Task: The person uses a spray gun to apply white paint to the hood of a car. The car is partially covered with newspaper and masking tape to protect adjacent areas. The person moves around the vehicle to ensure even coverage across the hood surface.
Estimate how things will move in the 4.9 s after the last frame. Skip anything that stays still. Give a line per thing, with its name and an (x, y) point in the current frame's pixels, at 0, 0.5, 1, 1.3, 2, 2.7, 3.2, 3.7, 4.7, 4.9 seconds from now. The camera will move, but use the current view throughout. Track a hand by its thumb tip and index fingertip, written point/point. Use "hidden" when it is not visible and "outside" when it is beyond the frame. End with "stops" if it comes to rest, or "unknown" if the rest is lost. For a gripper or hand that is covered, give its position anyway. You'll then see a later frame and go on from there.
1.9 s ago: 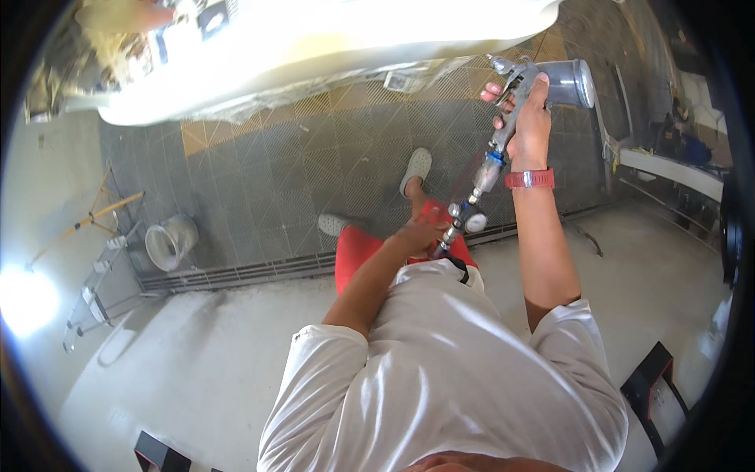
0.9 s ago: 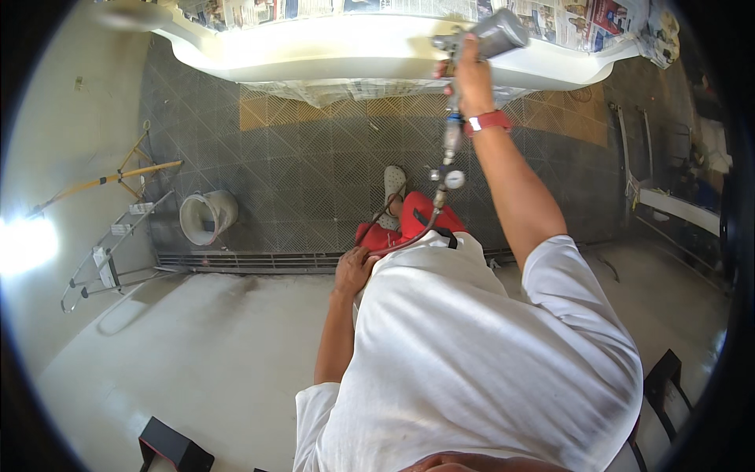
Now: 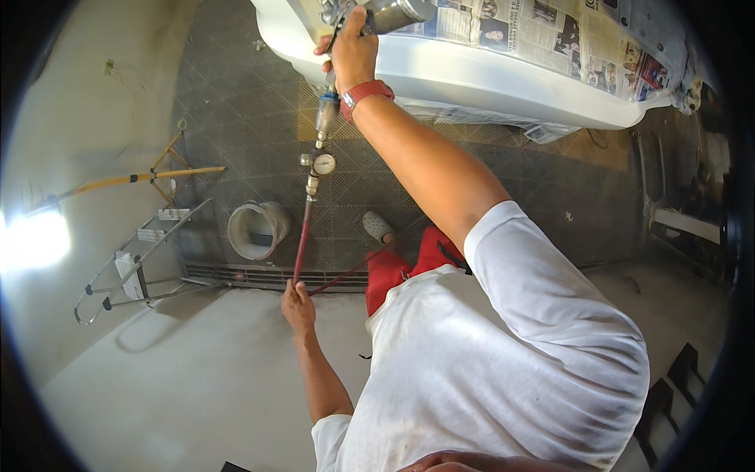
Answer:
silver paint spray gun: (348, 17) (384, 39) (586, 111) (635, 135) (642, 146) (451, 64) (458, 92) (619, 158) (588, 173) (538, 164)
red air hose: (298, 262) (341, 269) (469, 270) (513, 266) (530, 266) (397, 286) (400, 295) (497, 293) (443, 281) (400, 285)
left hand: (301, 282)/(290, 279) (338, 277)/(327, 271) (459, 274)/(448, 270) (497, 269)/(487, 265) (523, 271)/(516, 262) (394, 291)/(390, 284) (398, 300)/(393, 292) (486, 294)/(479, 288) (440, 288)/(433, 278) (397, 288)/(391, 281)
right hand: (360, 8)/(333, 30) (382, 28)/(368, 51) (593, 104)/(574, 113) (643, 131)/(627, 134) (648, 140)/(635, 149) (444, 58)/(431, 79) (462, 83)/(449, 101) (629, 155)/(611, 159) (590, 178)/(581, 169) (537, 171)/(538, 156)

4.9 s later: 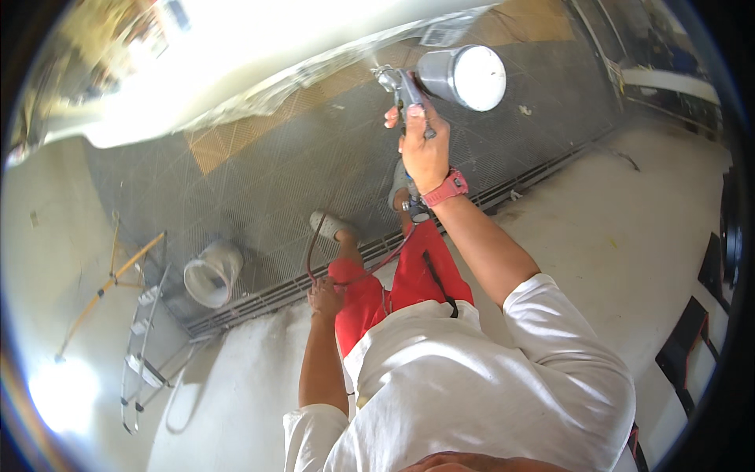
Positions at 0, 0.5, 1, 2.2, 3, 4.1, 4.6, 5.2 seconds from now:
silver paint spray gun: (409, 91) (190, 186) (389, 106) (518, 61) (219, 191) (538, 66) (538, 52) (348, 137)
red air hose: (346, 283) (301, 301) (362, 274) (415, 221) (294, 291) (438, 212) (432, 176) (334, 267)
left hand: (343, 289)/(335, 283) (296, 309)/(293, 303) (358, 280)/(352, 276) (410, 232)/(402, 221) (289, 296)/(285, 293) (436, 220)/(425, 214) (434, 186)/(424, 181) (333, 274)/(323, 267)
right hand: (408, 104)/(408, 77) (184, 196)/(186, 171) (392, 115)/(380, 103) (524, 65)/(508, 62) (211, 205)/(216, 192) (548, 67)/(529, 61) (550, 49)/(534, 45) (339, 151)/(344, 126)

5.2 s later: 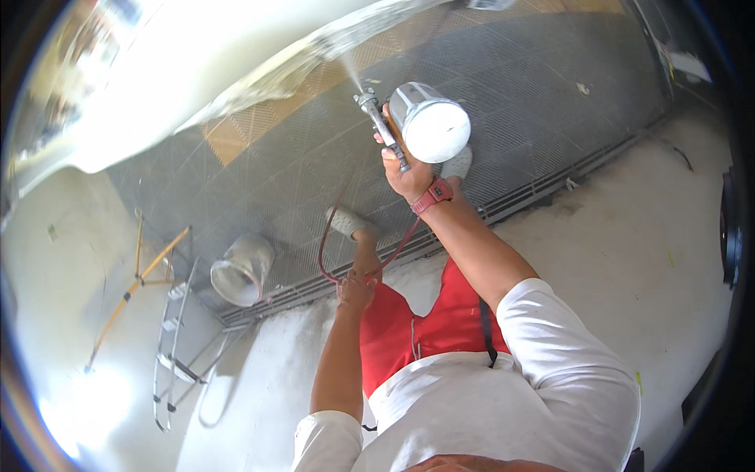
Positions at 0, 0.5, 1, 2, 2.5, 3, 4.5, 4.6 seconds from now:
silver paint spray gun: (389, 127) (217, 198) (380, 104) (657, 37) hidden (653, 90) (183, 248) (180, 258)
red air hose: (374, 273) (318, 294) (377, 278) (485, 145) (550, 179) (431, 287) (164, 274) (163, 271)
left hand: (373, 282)/(362, 273) (317, 299)/(312, 294) (379, 283)/(370, 279) (528, 203)/(517, 192) (527, 227)/(511, 217) (396, 309)/(389, 303) (159, 278)/(157, 267) (158, 274)/(157, 263)
right hand: (379, 147)/(384, 113) (213, 212)/(217, 195) (377, 117)/(376, 88) unknown

